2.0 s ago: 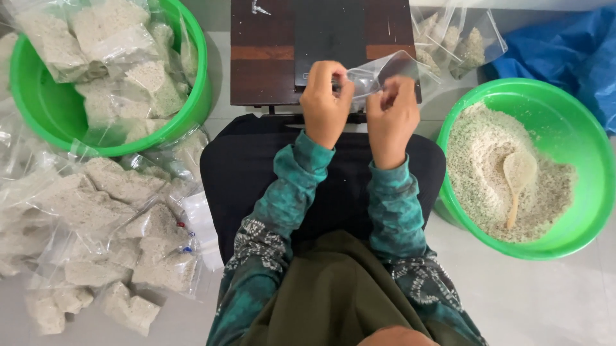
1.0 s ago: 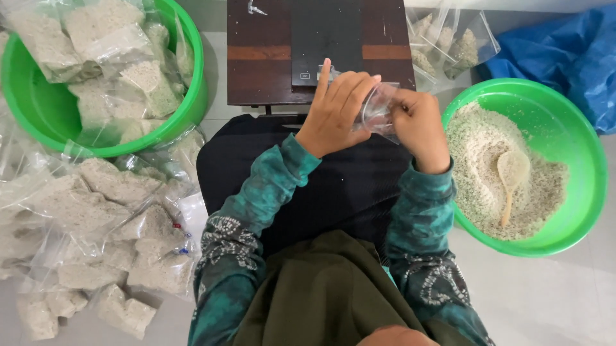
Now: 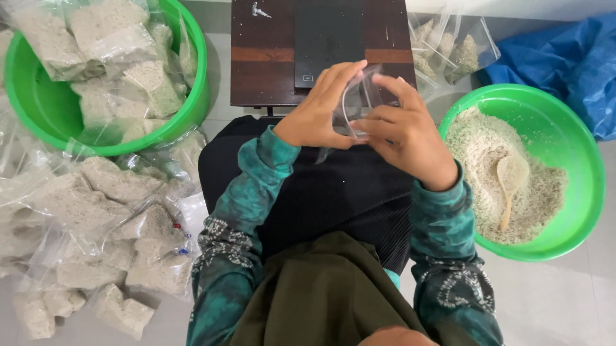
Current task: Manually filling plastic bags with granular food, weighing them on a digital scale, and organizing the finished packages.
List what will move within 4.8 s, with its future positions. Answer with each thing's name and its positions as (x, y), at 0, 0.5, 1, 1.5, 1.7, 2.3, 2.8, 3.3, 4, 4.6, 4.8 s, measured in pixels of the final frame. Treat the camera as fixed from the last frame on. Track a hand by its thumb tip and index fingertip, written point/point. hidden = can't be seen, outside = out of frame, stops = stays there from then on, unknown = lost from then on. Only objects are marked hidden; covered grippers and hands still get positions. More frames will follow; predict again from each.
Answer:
clear plastic zip bag: (354, 108) (353, 118) (351, 118) (347, 87) (336, 84) (351, 91) (363, 94) (416, 93) (534, 117) (532, 148) (525, 159)
cream rice paddle spoon: (511, 183) (511, 183) (511, 183) (511, 183) (511, 183) (511, 183) (511, 183) (511, 183) (521, 182) (559, 196) (534, 194)
left hand: (360, 141)/(364, 65) (359, 148)/(374, 69) (365, 125)/(367, 83) (346, 109)/(343, 55) (339, 99)/(326, 51) (343, 95)/(328, 58) (377, 130)/(345, 50) (426, 130)/(417, 52) (549, 143)/(535, 89) (532, 175)/(546, 119) (519, 191)/(539, 132)
right hand: (365, 139)/(354, 126) (360, 128)/(358, 129) (370, 111)/(370, 117) (328, 152)/(366, 77) (328, 147)/(350, 83) (352, 106)/(348, 95) (383, 128)/(363, 79) (406, 137)/(423, 78) (527, 203)/(535, 207) (570, 216)/(568, 220) (542, 215)/(530, 220)

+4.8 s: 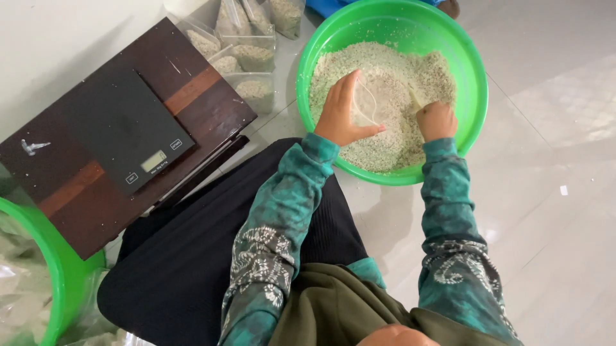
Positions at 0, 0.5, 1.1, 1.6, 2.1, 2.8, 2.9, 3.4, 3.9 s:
clear plastic zip bag: (367, 101) (366, 97) (378, 101) (373, 94) (364, 87) (370, 93) stops
cream rice paddle spoon: (415, 98) (406, 85) (405, 97) (420, 78) (383, 117) (413, 79) (410, 79) (404, 81) (420, 99)
left hand: (385, 130)/(358, 71) (375, 115)/(355, 68) (381, 123)/(367, 71) (383, 115)/(360, 67) (378, 103)/(346, 62) (383, 114)/(355, 65) (384, 115)/(356, 65) (385, 118)/(357, 67) (381, 110)/(353, 66)
right hand: (433, 111)/(427, 122) (429, 104)/(423, 113) (432, 114)/(435, 110) (446, 102)/(447, 104) (394, 117)/(395, 117) (443, 104)/(441, 104) (438, 103)/(437, 105) (425, 107)/(430, 104) (441, 117)/(445, 117)

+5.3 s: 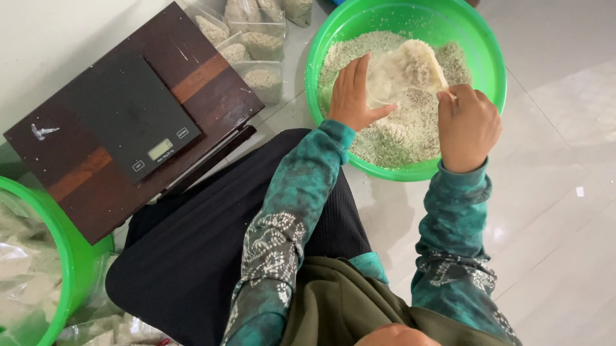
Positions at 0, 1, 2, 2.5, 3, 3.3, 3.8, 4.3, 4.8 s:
clear plastic zip bag: (382, 82) (379, 79) (379, 79) (381, 80) (371, 80) (368, 79) (399, 73) (397, 67) (397, 79)
cream rice paddle spoon: (422, 66) (431, 79) (424, 59) (424, 78) (427, 135) stops
left hand: (395, 105)/(367, 54) (391, 101)/(365, 50) (394, 99)/(367, 51) (394, 102)/(369, 51) (381, 92)/(362, 46) (376, 83)/(360, 40) (390, 105)/(382, 68) (390, 101)/(379, 63) (391, 112)/(382, 63)
right hand: (443, 98)/(452, 93) (444, 106)/(449, 99) (449, 94)/(457, 90) (445, 109)/(452, 106) (367, 133)/(371, 87) (363, 134)/(364, 85) (379, 105)/(389, 77) (394, 86)/(383, 96) (399, 88)/(396, 85)

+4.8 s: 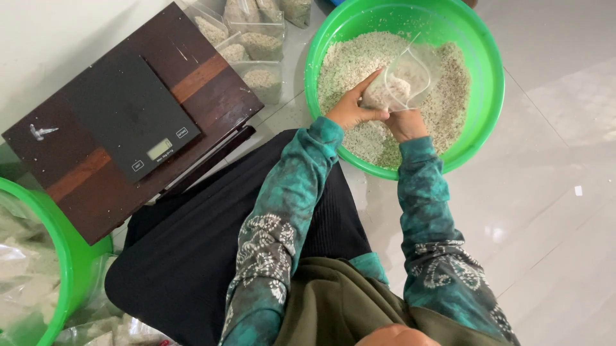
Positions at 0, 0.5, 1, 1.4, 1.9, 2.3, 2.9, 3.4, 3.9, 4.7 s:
clear plastic zip bag: (397, 85) (379, 76) (398, 87) (398, 85) (389, 86) (372, 74) (375, 73) (395, 73) (400, 71) (382, 76)
cream rice paddle spoon: (427, 138) (427, 138) (427, 138) (427, 138) (427, 138) (427, 138) (427, 138) (427, 138) (416, 124) (403, 107)
left hand: (391, 116)/(382, 69) (388, 118)/(371, 87) (397, 128)/(382, 63) (399, 125)/(382, 66) (397, 118)/(386, 78) (391, 100)/(369, 70) (383, 84)/(370, 72) (391, 113)/(373, 69) (395, 109)/(381, 68) (387, 100)/(362, 60)
right hand: (399, 94)/(396, 91) (403, 92)/(399, 99) (401, 96)/(396, 97) (403, 99)/(400, 96) (403, 93)/(402, 87) (415, 89)/(409, 75) (380, 105)/(388, 80) (391, 99)/(396, 82) (397, 93)/(389, 93) (417, 105)/(418, 100)

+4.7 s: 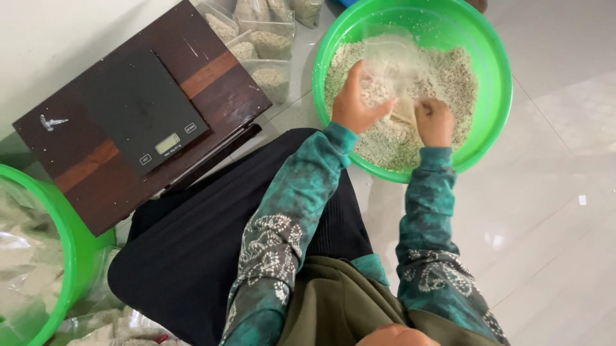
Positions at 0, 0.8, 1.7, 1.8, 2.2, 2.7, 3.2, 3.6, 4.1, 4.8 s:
clear plastic zip bag: (385, 77) (359, 72) (390, 80) stops
cream rice paddle spoon: (405, 109) (393, 92) (438, 61) (435, 62) (438, 105) (406, 107) (457, 58) (431, 63) (391, 122) (455, 61)
left hand: (390, 102)/(366, 60) (375, 87)/(336, 49) (377, 111)/(377, 62) (376, 111)/(375, 62) (379, 104)/(366, 58) (384, 103)/(365, 56) (385, 112)/(377, 62) (385, 115)/(374, 63) (388, 109)/(370, 58) (383, 108)/(369, 62)
right hand: (419, 107)/(421, 102) (411, 103)/(413, 103) (467, 96)/(472, 95) (458, 99)/(464, 92) (465, 122)/(464, 120) (421, 129)/(421, 124) (480, 97)/(482, 89) (449, 102)/(453, 86) (402, 130)/(403, 127) (478, 94)/(478, 93)

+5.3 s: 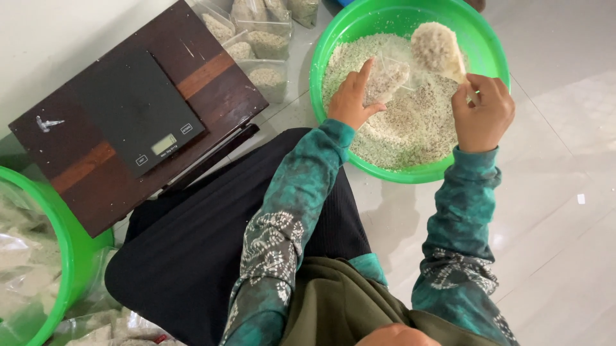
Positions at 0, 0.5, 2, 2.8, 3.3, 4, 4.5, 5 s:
clear plastic zip bag: (389, 75) (390, 74) (410, 60) (411, 67) (396, 68) (186, 70) (101, 112) (96, 118)
cream rice paddle spoon: (439, 54) (449, 57) (416, 130) stops
left hand: (384, 109)/(372, 60) (384, 106)/(369, 59) (386, 93)/(372, 73) (393, 97)/(387, 62) (382, 80)/(374, 54) (175, 103)/(153, 76) (98, 135)/(74, 113) (90, 140)/(55, 115)
right hand: (465, 89)/(470, 78) (468, 99)/(470, 87) (406, 87)/(398, 72) (409, 91)/(417, 67) (389, 88)/(402, 68) (213, 83)/(205, 55) (119, 124)/(108, 102) (118, 130)/(101, 87)

